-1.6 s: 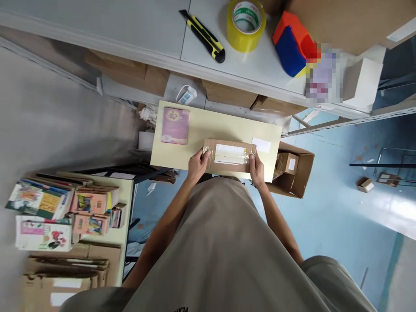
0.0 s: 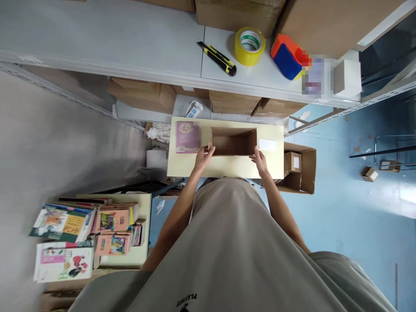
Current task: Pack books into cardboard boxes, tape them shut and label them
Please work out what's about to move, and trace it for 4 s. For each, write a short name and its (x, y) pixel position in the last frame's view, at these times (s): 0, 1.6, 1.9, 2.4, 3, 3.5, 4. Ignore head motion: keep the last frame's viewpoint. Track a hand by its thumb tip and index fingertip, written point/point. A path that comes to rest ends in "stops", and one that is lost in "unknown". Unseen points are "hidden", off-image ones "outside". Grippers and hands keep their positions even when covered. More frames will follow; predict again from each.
pink book: (188, 137) (174, 135) (179, 132) (236, 113) (240, 140) (239, 145) (238, 148)
left hand: (214, 146)/(212, 147) (172, 134)/(176, 136) (165, 131)/(169, 130) (224, 123)/(218, 123) (232, 139)/(236, 136) (230, 143)/(234, 143) (225, 150)/(231, 147)
right hand: (256, 144)/(250, 149) (172, 139)/(172, 136) (178, 135)/(181, 138) (239, 135)/(237, 124) (250, 145)/(248, 137) (254, 147)/(248, 137) (256, 144)/(253, 137)

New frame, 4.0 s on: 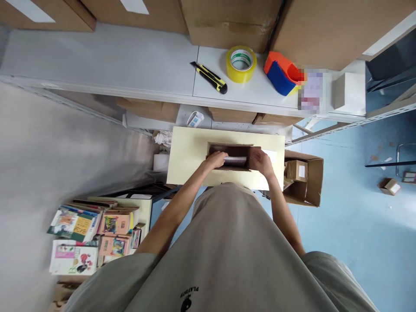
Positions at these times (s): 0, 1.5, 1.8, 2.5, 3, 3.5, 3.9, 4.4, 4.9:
pink book: (235, 160) (229, 149) (229, 149) hidden hidden hidden hidden hidden hidden
orange and blue tape dispenser: (284, 74) (284, 74) (284, 74) (284, 74) (284, 74) (284, 74) (284, 74) (281, 73) (275, 87)
left hand: (221, 162)/(228, 159) (218, 156)/(210, 137) (218, 157)/(209, 136) (211, 147)/(212, 149) (212, 148)/(212, 148) (214, 153)/(212, 154) (212, 153)/(209, 155) (260, 98)/(264, 100) (245, 125)/(249, 122)
right hand: (252, 157)/(249, 150) (248, 156)/(250, 141) (247, 155)/(256, 137) (249, 151)/(248, 152) (253, 155)/(252, 153) (251, 159)/(250, 159) (251, 159)/(248, 160) (278, 87)/(284, 74) (270, 98)/(275, 97)

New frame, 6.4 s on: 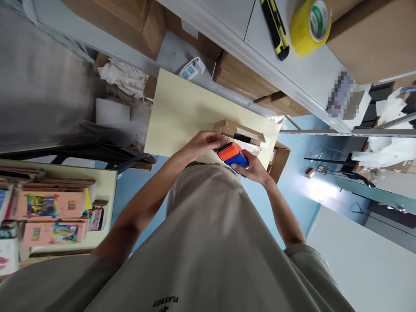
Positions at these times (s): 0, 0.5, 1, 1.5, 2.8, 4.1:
orange and blue tape dispenser: (233, 155) (240, 154) (246, 138) (246, 136) (251, 141) (274, 152)
left hand: (231, 141)/(224, 144) (219, 133)/(216, 138) (215, 129)/(213, 134) (220, 130)/(219, 134) (226, 137)/(225, 131) (219, 132)/(215, 131)
right hand: (229, 165)/(235, 159) (233, 155)/(249, 162) (232, 138)/(252, 146) (229, 134)/(246, 139) (242, 144)/(253, 142) (272, 155)/(277, 158)

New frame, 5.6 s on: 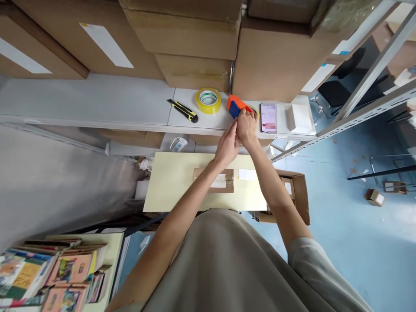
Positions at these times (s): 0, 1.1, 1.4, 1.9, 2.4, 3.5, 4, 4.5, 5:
orange and blue tape dispenser: (240, 108) (243, 120) stops
white shipping label: (247, 174) (247, 174) (247, 174) (247, 174) (247, 174) (248, 172) (249, 171) (245, 171) (238, 172)
left hand: (237, 136)/(241, 120) (198, 182)/(198, 184) (198, 190)/(198, 185) (190, 187)/(190, 180) (241, 182)/(240, 175) (241, 173)/(240, 173) (243, 174)/(241, 171) (242, 167)/(240, 170) (236, 167)/(234, 169)
right hand: (233, 114)/(237, 107) (232, 182)/(232, 177) (232, 189)/(232, 186) (245, 192)/(247, 189) (254, 179)/(256, 177) (255, 174)/(255, 176) (256, 172)/(254, 176) (245, 171)/(243, 176) (240, 168)/(240, 174)

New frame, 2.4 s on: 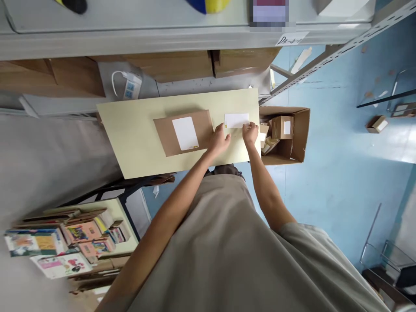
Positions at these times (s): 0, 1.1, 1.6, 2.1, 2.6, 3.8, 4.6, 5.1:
white shipping label: (237, 120) (237, 117) (238, 116) (232, 117) (223, 120) (226, 123) (216, 137) (158, 165)
left hand: (228, 133)/(226, 123) (228, 120)/(226, 119) (230, 121)/(227, 117) (227, 111)/(224, 116) (218, 112)/(217, 117) (210, 119)/(206, 132) (206, 164)/(205, 158) (145, 176)/(149, 170)
right hand: (245, 125)/(247, 123) (246, 119)/(246, 121) (247, 116)/(244, 121) (232, 118)/(229, 124) (225, 112)/(226, 122) (224, 108)/(226, 118) (238, 134)/(244, 139) (180, 172)/(198, 162)

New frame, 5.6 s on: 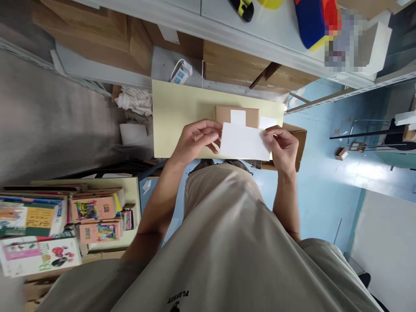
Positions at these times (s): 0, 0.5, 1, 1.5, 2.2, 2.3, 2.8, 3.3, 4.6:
white shipping label: (245, 142) (225, 130) (194, 135) (190, 133) (209, 125) (210, 126) (214, 126) (230, 119) (246, 136)
left hand: (222, 134)/(221, 133) (205, 146)/(198, 147) (198, 142)/(196, 144) (187, 137)/(187, 139) unknown
right hand: (267, 136)/(263, 137) (244, 125)/(246, 125) (188, 144)/(196, 140) (186, 135)/(191, 134) (218, 127)/(219, 133) (220, 128)/(221, 134) (224, 126)/(224, 131) (227, 133)/(226, 135) (259, 132)/(259, 139)

